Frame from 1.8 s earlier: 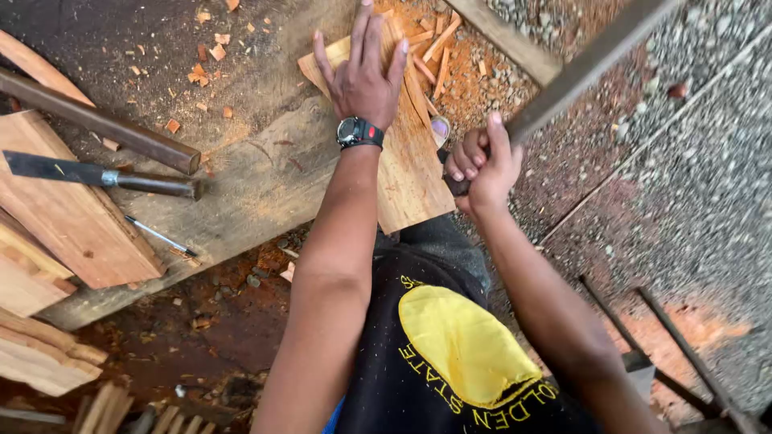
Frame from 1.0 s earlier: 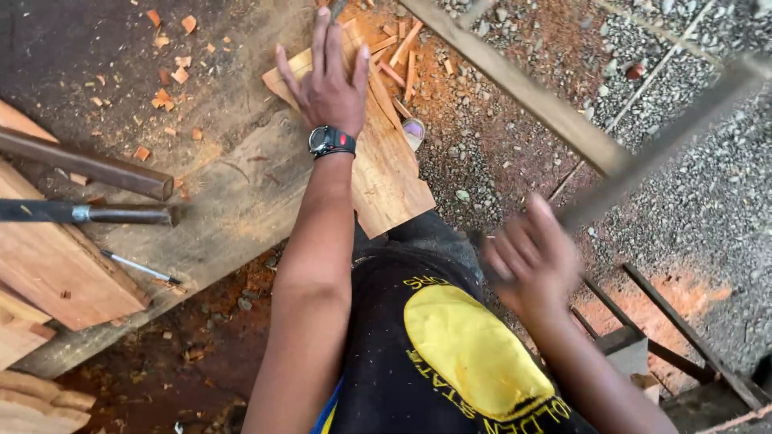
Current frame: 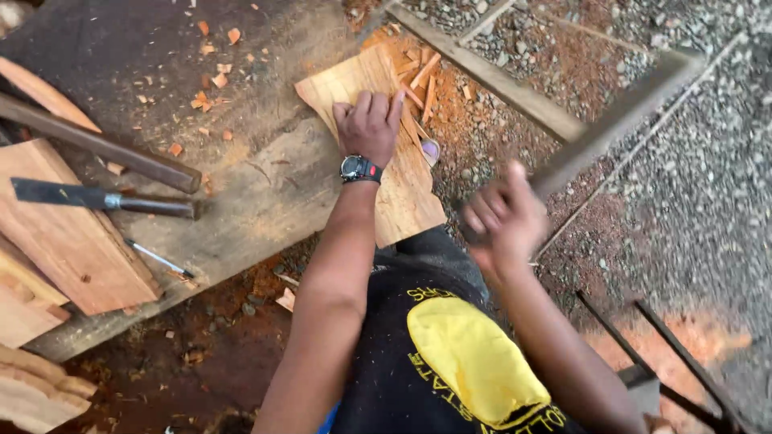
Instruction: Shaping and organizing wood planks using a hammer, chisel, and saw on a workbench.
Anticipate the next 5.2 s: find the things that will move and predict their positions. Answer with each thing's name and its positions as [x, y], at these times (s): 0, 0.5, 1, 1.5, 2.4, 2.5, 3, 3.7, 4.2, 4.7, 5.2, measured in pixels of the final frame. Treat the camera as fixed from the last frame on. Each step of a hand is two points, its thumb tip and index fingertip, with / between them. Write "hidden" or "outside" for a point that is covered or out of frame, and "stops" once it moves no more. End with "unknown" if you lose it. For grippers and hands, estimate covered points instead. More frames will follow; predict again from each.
wooden frame saw: [495, 78] [473, 63] [534, 113] [612, 176] [493, 89] [498, 83] [496, 92] [486, 85] [523, 117] [598, 175] [559, 142]
right hand: [512, 166]/[510, 215] [464, 138]/[469, 165] [571, 240]/[567, 284] [669, 352]/[652, 386] [494, 175]/[496, 202] [480, 161]/[483, 186] [490, 174]/[490, 207] [473, 158]/[477, 167] [530, 211]/[531, 239] [649, 345]/[640, 386] [579, 275]/[586, 319]

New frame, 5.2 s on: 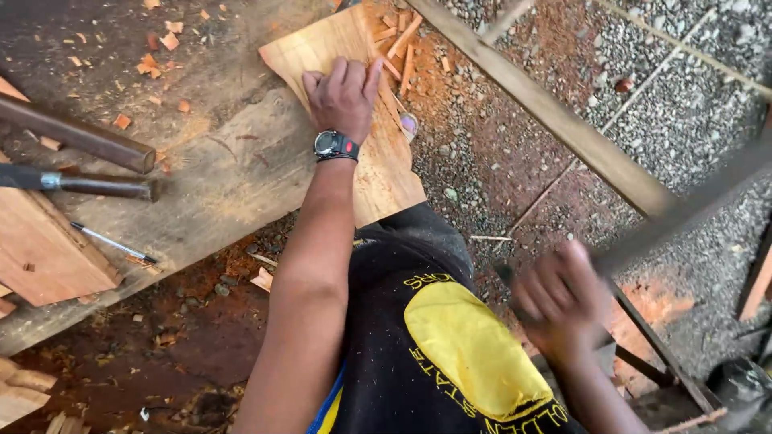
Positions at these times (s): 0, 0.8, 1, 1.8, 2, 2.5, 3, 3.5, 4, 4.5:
wooden frame saw: [549, 108] [540, 117] [467, 50] [493, 62] [574, 141] [530, 94] [501, 69] [496, 63] [530, 98] [518, 135]
light wood plank with curved cut edges: [372, 128] [371, 131] [366, 131] [368, 128] [370, 127] [369, 129] [370, 129] [370, 128] [373, 132] [354, 133]
left hand: [383, 62]/[365, 81] [383, 65]/[363, 83] [379, 66]/[360, 83] [377, 60]/[359, 79] [377, 60]/[359, 84] [380, 60]/[358, 81] [378, 60]/[356, 87] [377, 60]/[358, 88] [377, 61]/[357, 89] [367, 114]/[373, 89]
right hand: [563, 247]/[569, 291] [570, 259]/[563, 291] [469, 141]/[466, 174] [495, 170]/[495, 208] [609, 308]/[599, 337] [533, 219]/[530, 265] [476, 151]/[470, 180] [482, 161]/[478, 186] [514, 204]/[513, 218] [487, 199]/[492, 216]

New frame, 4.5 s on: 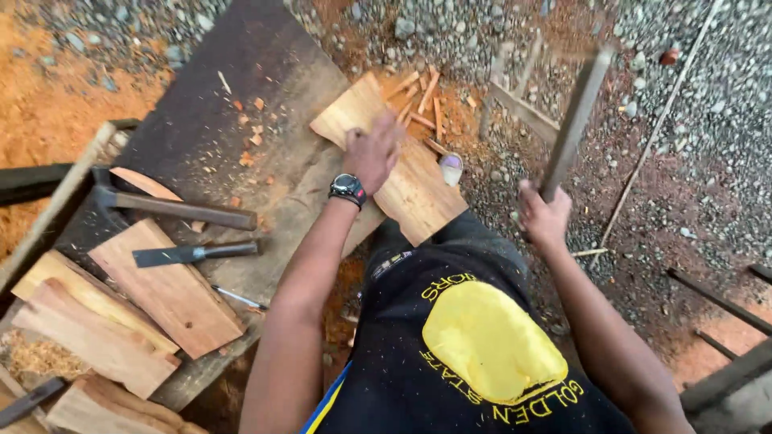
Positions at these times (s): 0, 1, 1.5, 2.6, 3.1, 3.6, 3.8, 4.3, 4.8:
wooden frame saw: [531, 117] [525, 133] outside hidden hidden hidden hidden hidden hidden
light wood plank with curved cut edges: [393, 163] [358, 172] [331, 204] [336, 199] [337, 200] [333, 201] [346, 211] [349, 184] [328, 230]
wide chisel with dark wooden handle: [197, 253] [197, 253] [197, 253] [197, 253] [197, 253] [197, 253] [197, 253] [204, 246] [301, 145]
left hand: [399, 145]/[399, 125] [358, 228]/[313, 188] [341, 260]/[292, 283] [342, 256]/[334, 267] [341, 257]/[332, 271] [339, 257]/[334, 266] [338, 261]/[343, 267] [351, 264]/[348, 259] [348, 279]/[303, 270]
right hand: [523, 181]/[533, 195] [528, 182]/[537, 203] outside unknown

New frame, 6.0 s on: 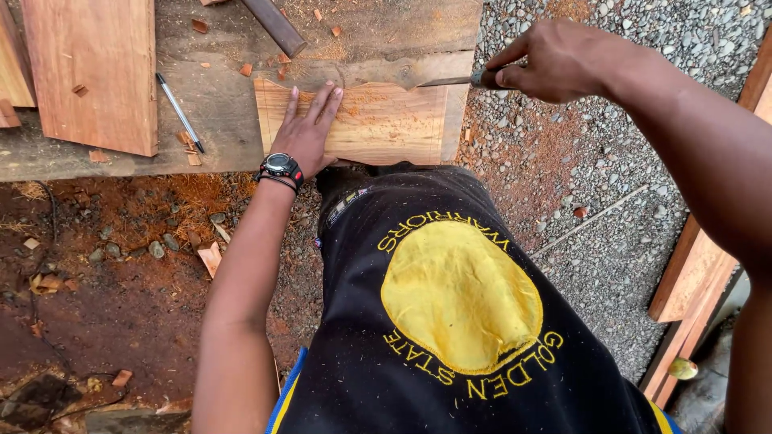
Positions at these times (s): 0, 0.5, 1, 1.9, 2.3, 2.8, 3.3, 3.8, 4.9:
light wood plank with curved cut edges: [358, 123] [357, 123] [357, 123] [356, 127] [353, 126] [356, 125] [356, 125] [366, 121] [333, 99]
wide chisel with dark wooden handle: [475, 80] [472, 77] [461, 71] [435, 70] [435, 80] [447, 63] [436, 71] [517, 97] [587, 109]
left hand: [339, 163]/[340, 91] [337, 161]/[339, 91] [335, 161]/[339, 92] [334, 160]/[340, 97] [334, 159]/[340, 95] [335, 159]/[340, 94] [335, 159]/[342, 94] [365, 171]/[379, 107] [333, 100]/[333, 102]
right hand: [496, 75]/[479, 73] [491, 71]/[476, 68] [477, 67]/[465, 73] [454, 82]/[466, 100] [450, 108]/[465, 119] [461, 62]/[458, 73] [452, 75]/[466, 96] [521, 119]/[517, 121] [568, 149]/[576, 132]

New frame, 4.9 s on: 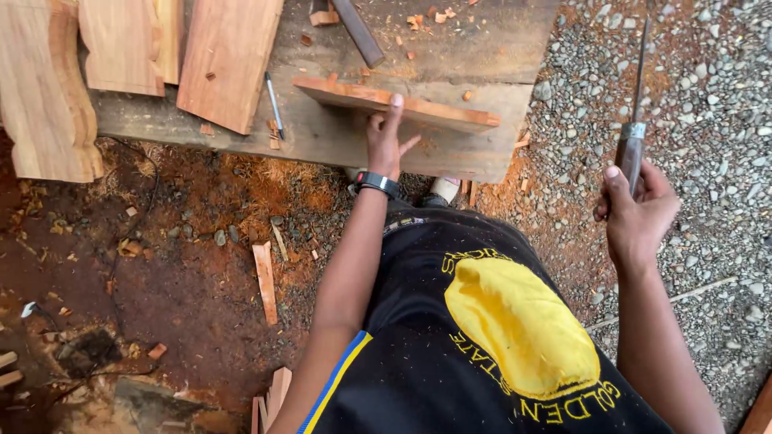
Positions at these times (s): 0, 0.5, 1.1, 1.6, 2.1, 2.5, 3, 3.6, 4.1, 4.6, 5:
light wood plank with curved cut edges: [396, 106] [406, 120] [384, 111] [367, 113] [349, 114] stops
wide chisel with dark wooden handle: [632, 130] [534, 78] [429, 55] [299, 83] [226, 142] [342, 134] [430, 132] [425, 114] [422, 111] [424, 106] [415, 104]
claw hammer with long wooden handle: [356, 27] [356, 27] [356, 27] [356, 27] outside outside [617, 234] [598, 231] [556, 197] [576, 198] [545, 163]
left hand: [395, 104]/[395, 112] [405, 122]/[409, 133] [395, 119]/[393, 133] [323, 94]/[320, 57] [268, 144]/[240, 128] [365, 155]/[365, 123] [474, 130]/[459, 130] [455, 114]/[446, 105] [449, 104]/[437, 103] [456, 106]/[441, 96] [443, 97]/[427, 95]
right hand: [610, 169]/[622, 155] [529, 126]/[533, 101] [455, 108]/[455, 68] [345, 94]/[323, 85] [325, 17]/[343, 1] [435, 30]/[448, 13] [621, 187]/[621, 200] [576, 202]/[582, 213] [499, 188]/[500, 209] [524, 186]/[528, 199] [487, 174]/[488, 197]

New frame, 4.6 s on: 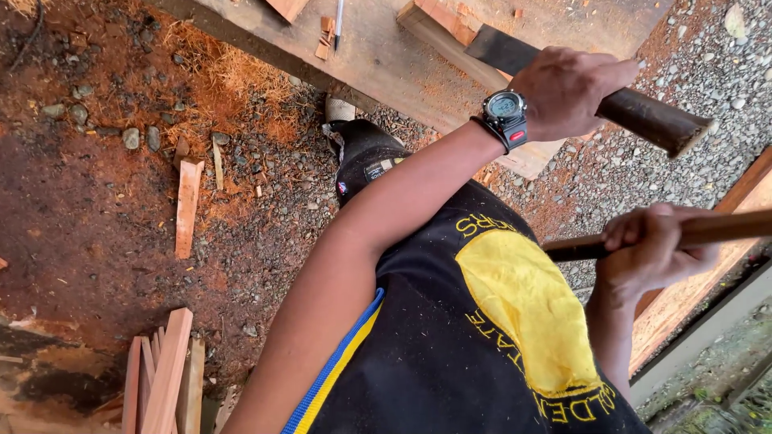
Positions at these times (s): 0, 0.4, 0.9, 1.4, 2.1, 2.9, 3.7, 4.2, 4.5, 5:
light wood plank with curved cut edges: [476, 66] [476, 66] [476, 66] [476, 66] [476, 66] [476, 66] [476, 66] [476, 66] [504, 79] [463, 65]
wide chisel with dark wooden handle: [579, 89] [581, 84] [582, 87] [586, 79] [586, 72] [582, 69] [581, 58] [573, 41] outside [558, 81]
claw hammer with long wooden handle: [688, 231] [669, 191] [699, 234] [667, 187] [696, 206] [692, 189] [694, 179] [698, 164] [593, 128] [605, 145]
left hand: [615, 104]/[615, 88] [620, 90]/[609, 81] [616, 100]/[625, 82] [630, 81]/[618, 76] [625, 75]/[613, 69] [622, 72]/[610, 68] [617, 58]/[609, 54] [616, 38]/[606, 29] outside [591, 91]/[597, 83]
right hand: [656, 209]/[660, 222] [616, 184]/[616, 208] [694, 209]/[689, 233] [625, 175]/[622, 196] [660, 185]/[655, 203] [643, 175]/[634, 201] [655, 157]/[647, 186] [651, 148]/[653, 173] [562, 119]/[576, 114] [584, 131]/[587, 133]

